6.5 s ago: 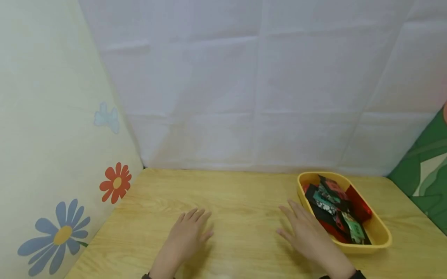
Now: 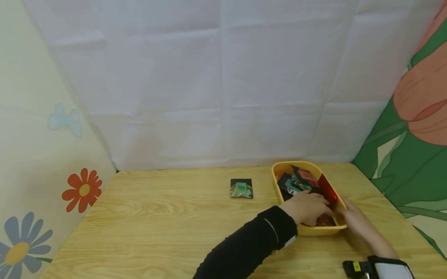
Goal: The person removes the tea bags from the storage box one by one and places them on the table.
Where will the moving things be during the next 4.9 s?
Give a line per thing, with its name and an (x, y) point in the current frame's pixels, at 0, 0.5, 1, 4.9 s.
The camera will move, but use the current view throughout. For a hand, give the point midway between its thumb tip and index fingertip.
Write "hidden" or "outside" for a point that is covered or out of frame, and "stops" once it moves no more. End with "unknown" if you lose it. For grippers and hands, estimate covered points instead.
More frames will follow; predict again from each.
pink and black tea bag: (325, 219) (324, 220) (318, 211) (215, 190)
left hand: (337, 220) (339, 221) (328, 207) (326, 209)

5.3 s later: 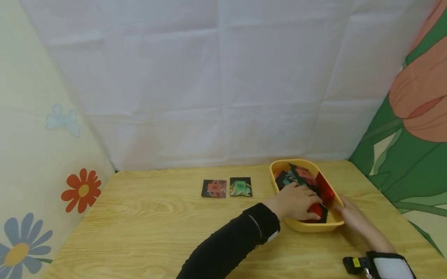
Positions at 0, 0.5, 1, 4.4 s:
yellow plastic storage box: (307, 195) (308, 206) stops
bright red and black tea bag: (316, 212) (318, 224) (319, 224) (175, 194)
left hand: (331, 211) (335, 227) (336, 229) (312, 200)
right hand: (344, 199) (343, 208) stops

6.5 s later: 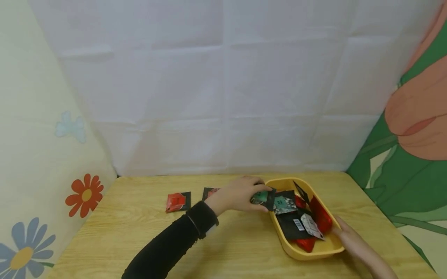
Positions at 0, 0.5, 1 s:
dark green and black tea bag: (263, 198) (226, 193) (192, 197)
left hand: (279, 201) (242, 195) (206, 199)

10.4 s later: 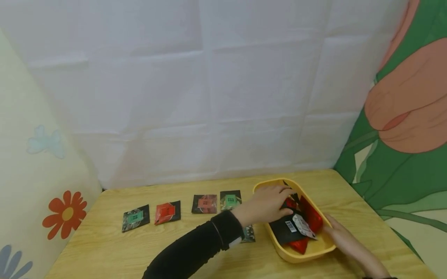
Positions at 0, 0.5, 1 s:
pink and black tea bag: (292, 194) (299, 200) (298, 205)

